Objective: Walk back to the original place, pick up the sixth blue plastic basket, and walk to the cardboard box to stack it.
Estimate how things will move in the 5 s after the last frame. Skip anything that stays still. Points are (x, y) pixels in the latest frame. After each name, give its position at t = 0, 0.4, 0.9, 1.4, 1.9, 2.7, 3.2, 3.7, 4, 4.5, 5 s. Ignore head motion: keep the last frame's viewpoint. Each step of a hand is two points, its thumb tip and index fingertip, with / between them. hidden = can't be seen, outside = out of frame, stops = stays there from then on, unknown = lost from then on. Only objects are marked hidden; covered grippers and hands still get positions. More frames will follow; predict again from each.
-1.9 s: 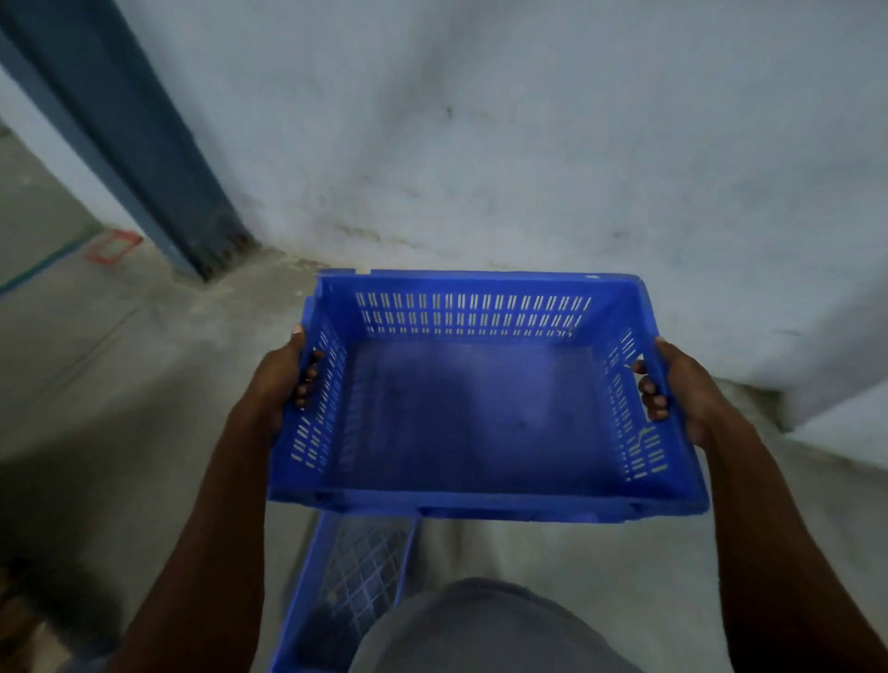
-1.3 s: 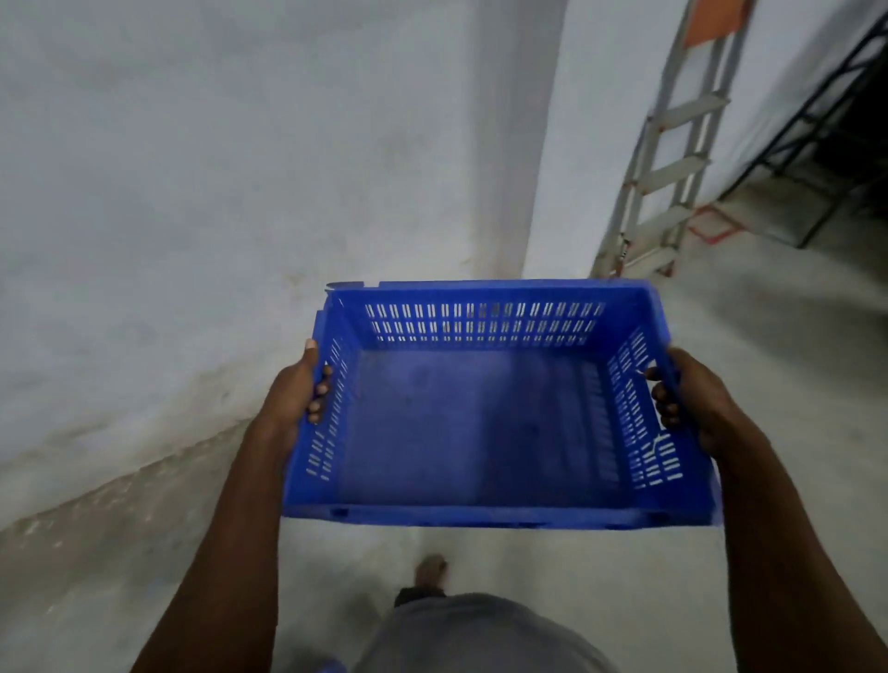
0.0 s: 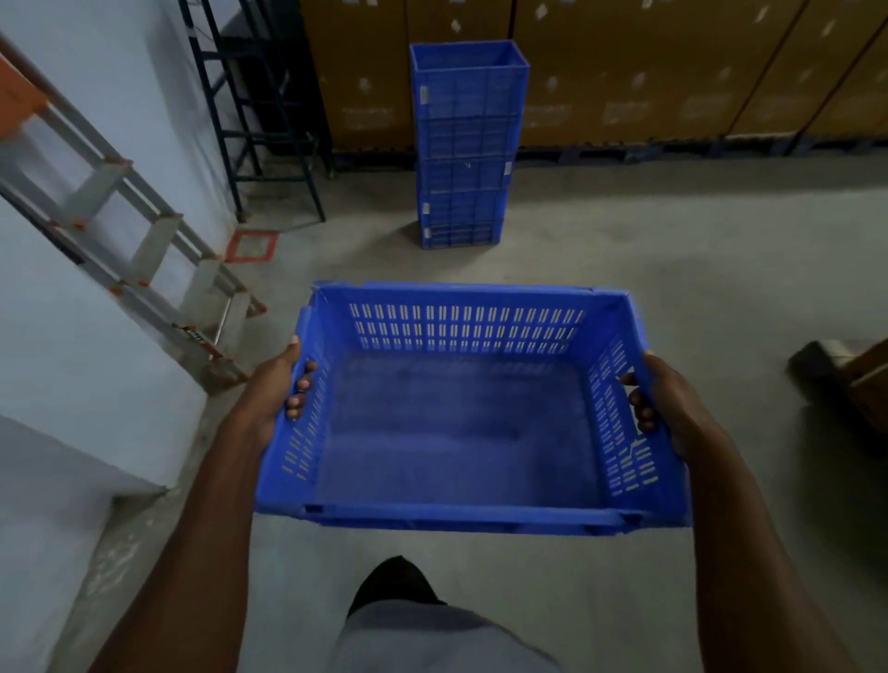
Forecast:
blue plastic basket with solid bottom: (469, 412) (482, 266) (497, 142) (491, 53) outside outside (475, 4) (473, 4) (474, 4) outside outside
left hand: (297, 336)/(311, 369) (355, 221)/(366, 247) (404, 111)/(410, 131) (407, 40)/(414, 57) outside outside/(414, 3) outside/(417, 9) outside/(412, 8) outside/(413, 5) outside outside
right hand: (643, 354)/(622, 384) (608, 224)/(593, 251) (592, 113)/(582, 139) (560, 24)/(554, 48) outside outside outside/(521, 4) outside/(519, 4) outside/(520, 5) outside outside

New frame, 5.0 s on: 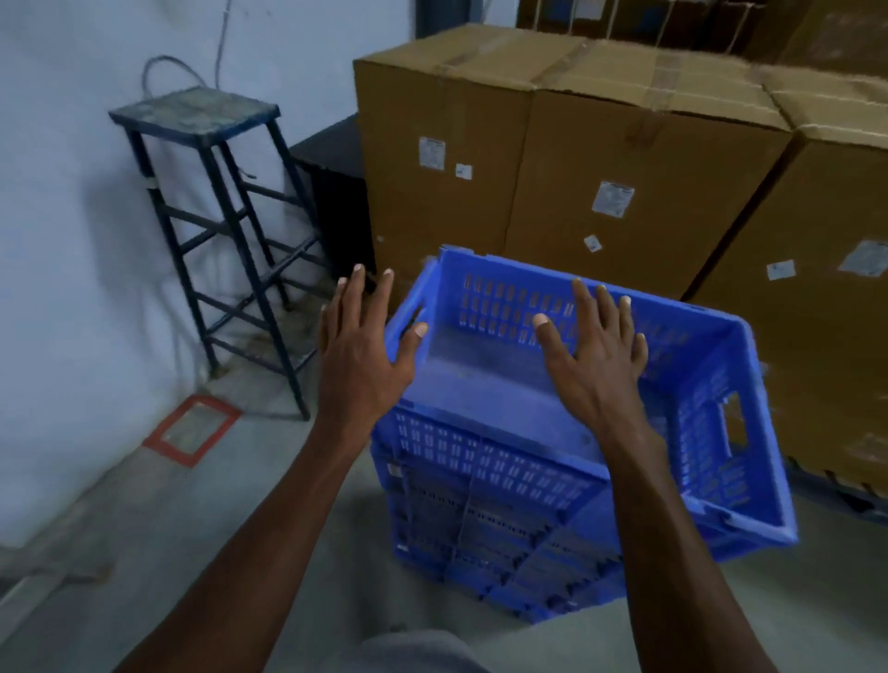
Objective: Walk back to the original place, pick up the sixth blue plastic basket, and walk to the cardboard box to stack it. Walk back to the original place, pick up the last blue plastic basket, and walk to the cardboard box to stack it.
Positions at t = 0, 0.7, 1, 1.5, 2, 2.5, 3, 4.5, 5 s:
left hand: (416, 323)/(384, 276) outside unknown
right hand: (544, 316)/(578, 279) outside unknown

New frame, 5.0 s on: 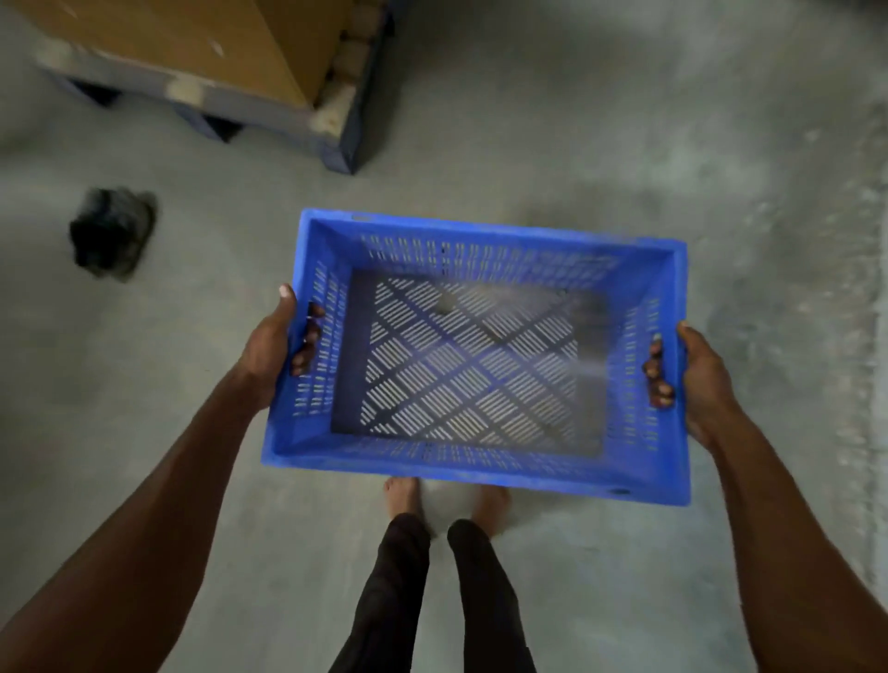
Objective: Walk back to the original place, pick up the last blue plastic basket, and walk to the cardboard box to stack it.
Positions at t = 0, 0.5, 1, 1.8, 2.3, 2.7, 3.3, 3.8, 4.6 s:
blue plastic basket with lattice bottom: (480, 358) (583, 393) (770, 463) outside outside hidden outside hidden hidden
left hand: (282, 283)/(319, 316) outside/(85, 224) outside/(281, 133) unknown
right hand: (680, 326)/(657, 351) outside outside unknown

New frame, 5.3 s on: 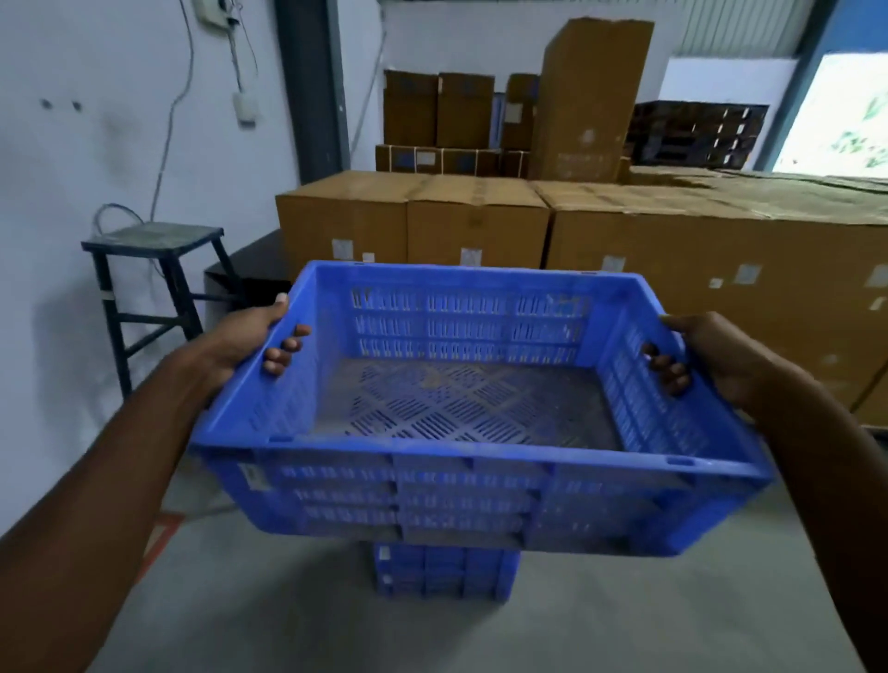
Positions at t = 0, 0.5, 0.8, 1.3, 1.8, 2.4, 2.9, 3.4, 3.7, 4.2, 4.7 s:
blue plastic basket with lattice bottom: (476, 408) (471, 279) (465, 276) (470, 280) (473, 283) (468, 277) stops
left hand: (289, 295)/(307, 336) (354, 204)/(363, 233) (362, 211)/(370, 236) (365, 217)/(372, 241) (373, 224)/(370, 248) (376, 243)/(362, 242) stops
right hand: (655, 324)/(648, 353) (587, 228)/(578, 245) (565, 228)/(556, 242) (561, 234)/(552, 247) (561, 238)/(563, 250) (570, 257)/(576, 248) (578, 254)/(577, 254) (570, 248)/(569, 253) (567, 249)/(566, 256) (568, 247)/(570, 252) (570, 244)/(573, 243)

